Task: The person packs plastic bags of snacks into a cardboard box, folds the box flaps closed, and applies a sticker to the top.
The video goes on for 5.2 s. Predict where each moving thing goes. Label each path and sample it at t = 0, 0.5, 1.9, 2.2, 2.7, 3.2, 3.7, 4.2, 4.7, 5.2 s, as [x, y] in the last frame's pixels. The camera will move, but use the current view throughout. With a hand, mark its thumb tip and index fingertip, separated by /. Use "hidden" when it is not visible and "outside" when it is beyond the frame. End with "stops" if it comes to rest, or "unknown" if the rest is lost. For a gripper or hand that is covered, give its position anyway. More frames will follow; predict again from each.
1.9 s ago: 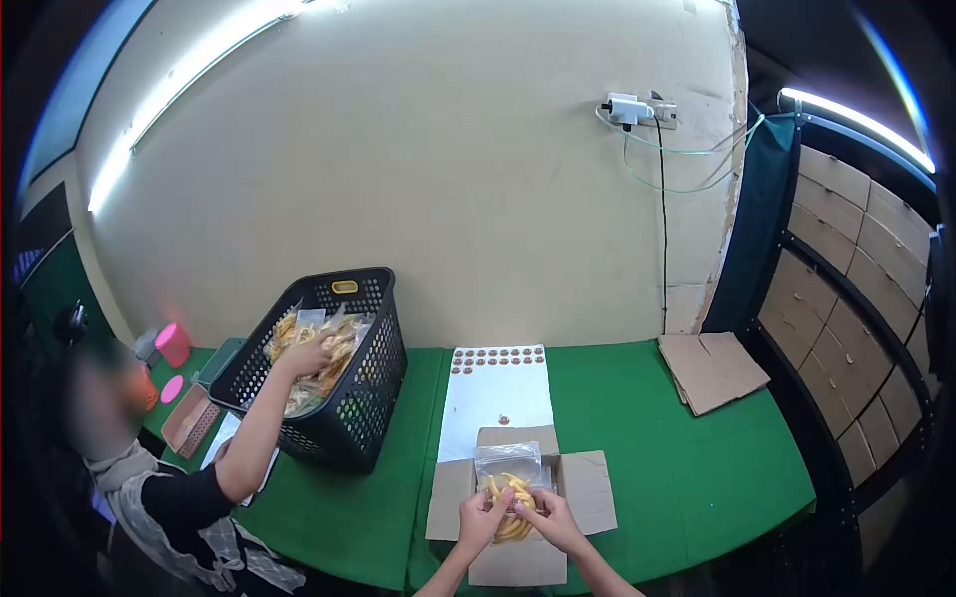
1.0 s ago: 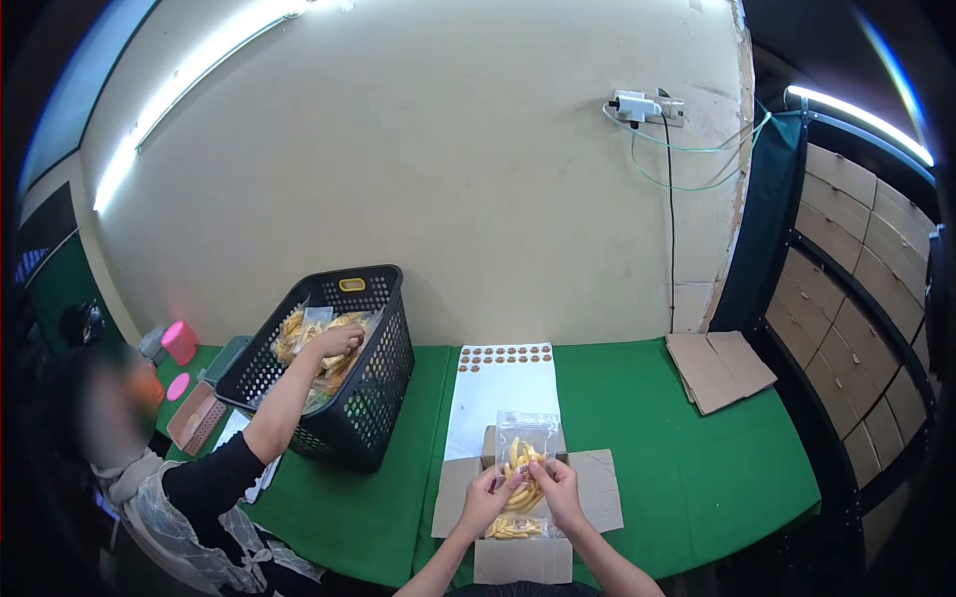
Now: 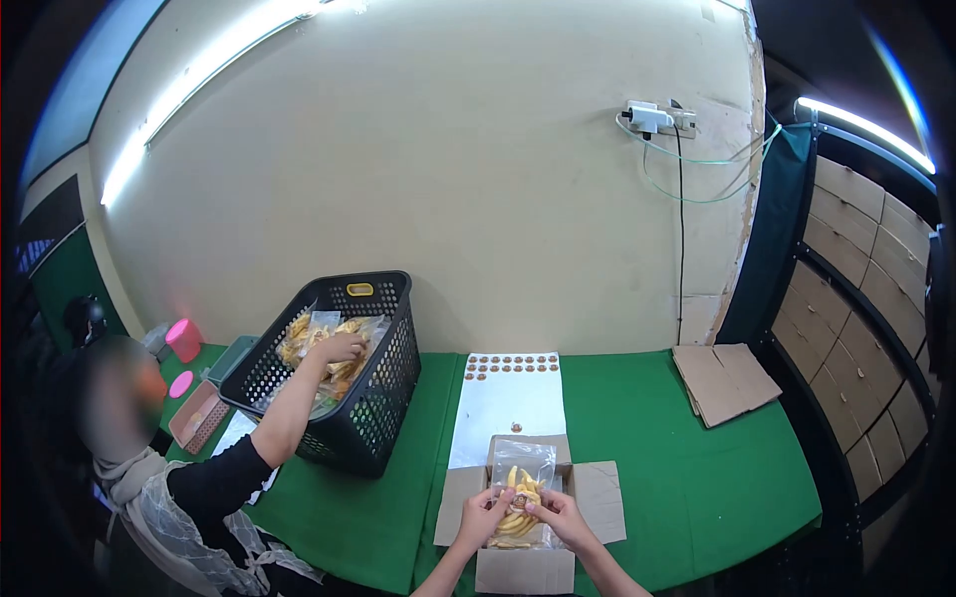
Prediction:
clear zip bag of yellow snack sticks: [521, 491] [530, 480] [517, 497] [519, 499] [525, 500] [539, 504] [537, 507] [544, 522] [535, 520] [531, 513]
left hand: [510, 496]/[510, 493] [525, 502]/[525, 488] [513, 506]/[515, 505] [513, 507]/[514, 504] [514, 510]/[518, 507] [533, 510]/[533, 510] [525, 515]/[526, 512] [531, 535]/[533, 527] [522, 526]/[524, 526] [517, 520]/[522, 520]
right hand: [529, 504]/[525, 497] [534, 489]/[533, 486] [529, 497]/[525, 496] [523, 507]/[524, 499] [533, 510]/[530, 507] [538, 519]/[540, 509] [542, 519]/[538, 515] [550, 533]/[547, 529] [539, 531]/[537, 529] [533, 523]/[532, 519]

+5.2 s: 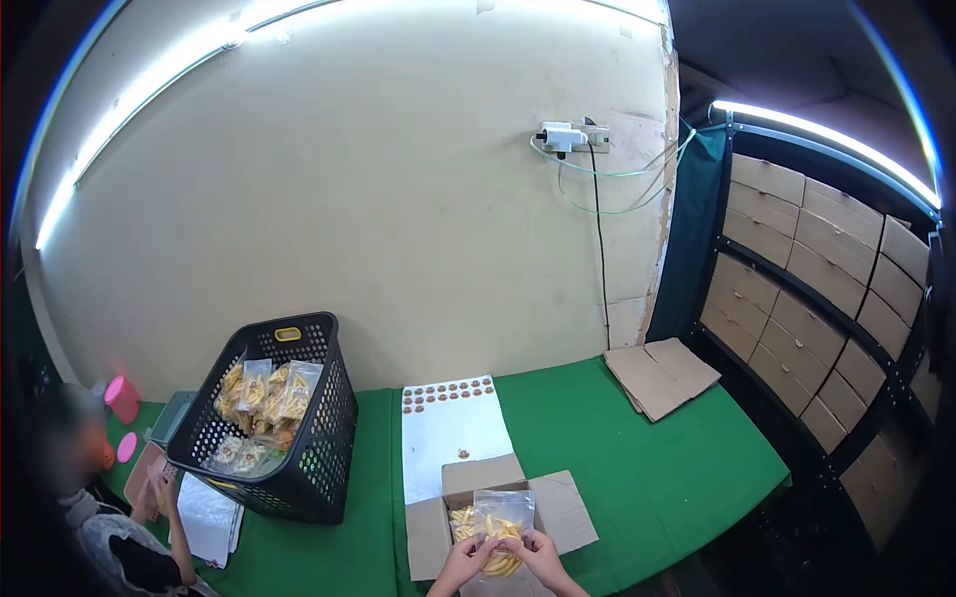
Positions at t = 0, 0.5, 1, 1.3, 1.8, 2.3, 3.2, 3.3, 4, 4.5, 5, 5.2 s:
clear zip bag of yellow snack sticks: [503, 534] [477, 559] [434, 587] outside [463, 590] outside outside outside outside outside [484, 555] [483, 542]
left hand: [492, 543]/[496, 542] [467, 545]/[469, 545] [426, 564]/[428, 567] [406, 572]/[410, 579] outside/[458, 587] [418, 585]/[418, 585] outside outside outside outside [481, 581]/[461, 567] [480, 563]/[461, 543]
right hand: [508, 543]/[506, 539] [501, 556]/[507, 538] outside outside [470, 595]/[473, 595] outside outside outside outside outside [492, 557]/[492, 560] [483, 542]/[493, 534]

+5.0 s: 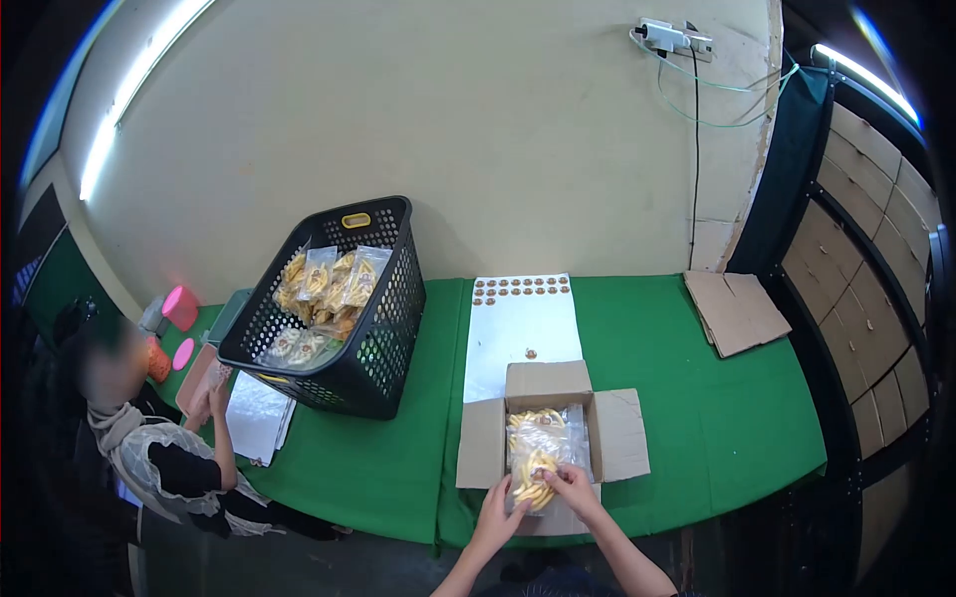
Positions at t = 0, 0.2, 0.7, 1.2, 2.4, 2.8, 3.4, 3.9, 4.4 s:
clear zip bag of yellow snack sticks: [538, 470] [537, 458] [541, 451] [543, 450] [556, 463] stops
left hand: [528, 499]/[511, 480] [531, 478]/[516, 453] [531, 472]/[524, 447] [534, 474]/[526, 449] [292, 366]/[293, 353] [302, 374]/[308, 372] stops
right hand: [545, 473]/[544, 476] [537, 454]/[548, 446] [531, 450]/[538, 436] [530, 451]/[537, 445] [458, 378]/[459, 363] [306, 293]/[306, 286] [366, 285]/[391, 260] [366, 286]/[390, 260] [350, 271]/[356, 269]

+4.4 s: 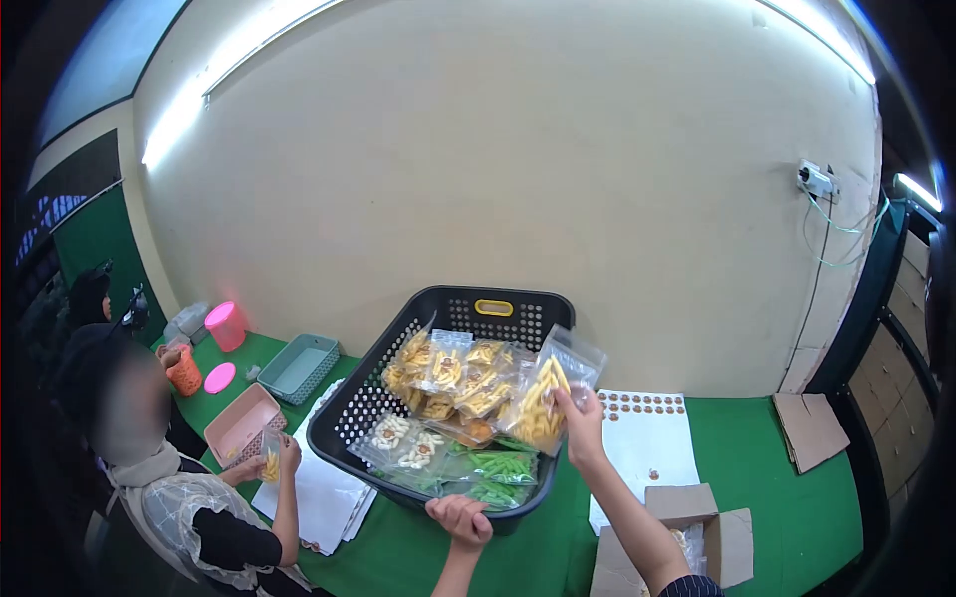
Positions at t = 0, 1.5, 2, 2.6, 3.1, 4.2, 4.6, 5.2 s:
clear zip bag of yellow snack sticks: [548, 393] [715, 559] [678, 558] [649, 563] [628, 556] [663, 554] [669, 548] [651, 558]
left hand: [482, 510]/[483, 509] [719, 563]/[705, 567] [678, 566]/[668, 564] [655, 566]/[638, 572] [631, 560]/[620, 564] [662, 566]/[653, 561] [676, 554]/[666, 558] [657, 557]/[643, 561]
right hand: [561, 391]/[564, 389] [726, 553]/[722, 545] [685, 552]/[678, 546] [656, 558]/[651, 556] [634, 552]/[630, 556] [677, 546]/[673, 550] [670, 551]/[671, 552] [662, 565]/[658, 559]

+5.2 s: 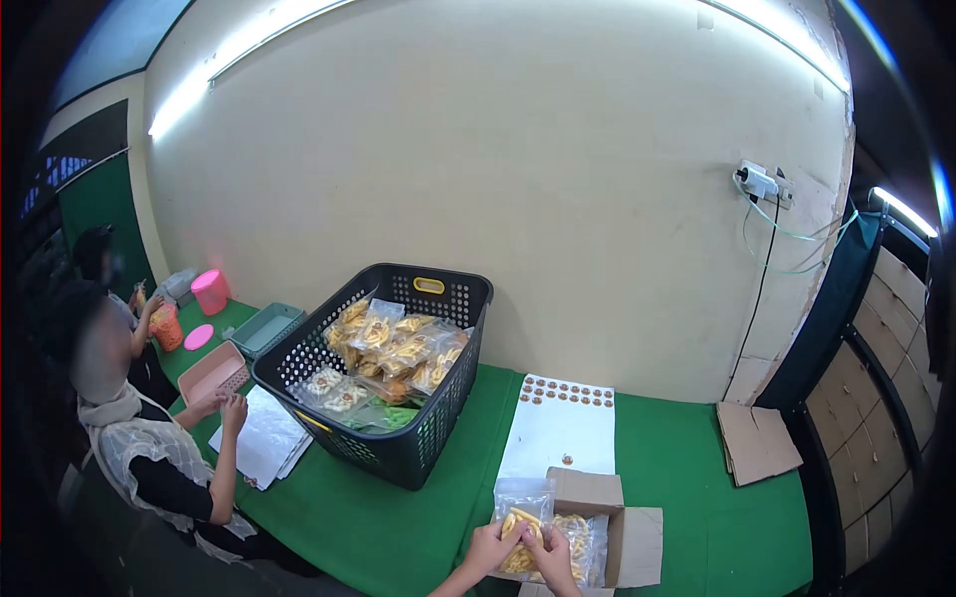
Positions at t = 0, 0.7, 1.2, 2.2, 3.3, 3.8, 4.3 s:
left hand: [524, 526]/[516, 529] [522, 543]/[515, 534] [513, 543]/[513, 539] [502, 524]/[502, 528] [524, 545]/[522, 536] [527, 540]/[525, 543] [528, 531]/[523, 539]

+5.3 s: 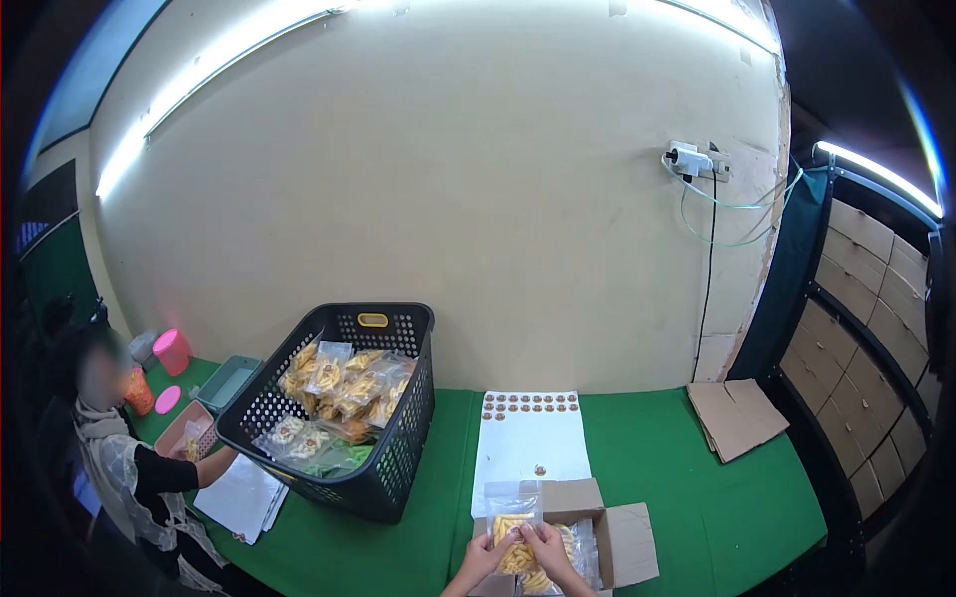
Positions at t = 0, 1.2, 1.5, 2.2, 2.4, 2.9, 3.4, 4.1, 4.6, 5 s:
clear zip bag of yellow snack sticks: [514, 531] [486, 534] [482, 545] [481, 567] [473, 587] [457, 595] [449, 577] [498, 593] outside [412, 570]
left hand: [511, 537]/[510, 543] [481, 549]/[478, 544] [476, 552]/[474, 552] [464, 546]/[472, 544] [475, 561]/[479, 557] [486, 571]/[485, 571] [460, 544]/[458, 549] [507, 582]/[505, 572] [459, 567]/[460, 570] [412, 541]/[417, 551]
right hand: [521, 530]/[518, 532] [489, 548]/[487, 542] [487, 557]/[485, 551] [490, 572]/[491, 560] [502, 564]/[503, 550] [489, 583]/[498, 585] [478, 589]/[491, 586] [501, 575]/[512, 579] [465, 575]/[472, 575] [437, 579]/[447, 575]

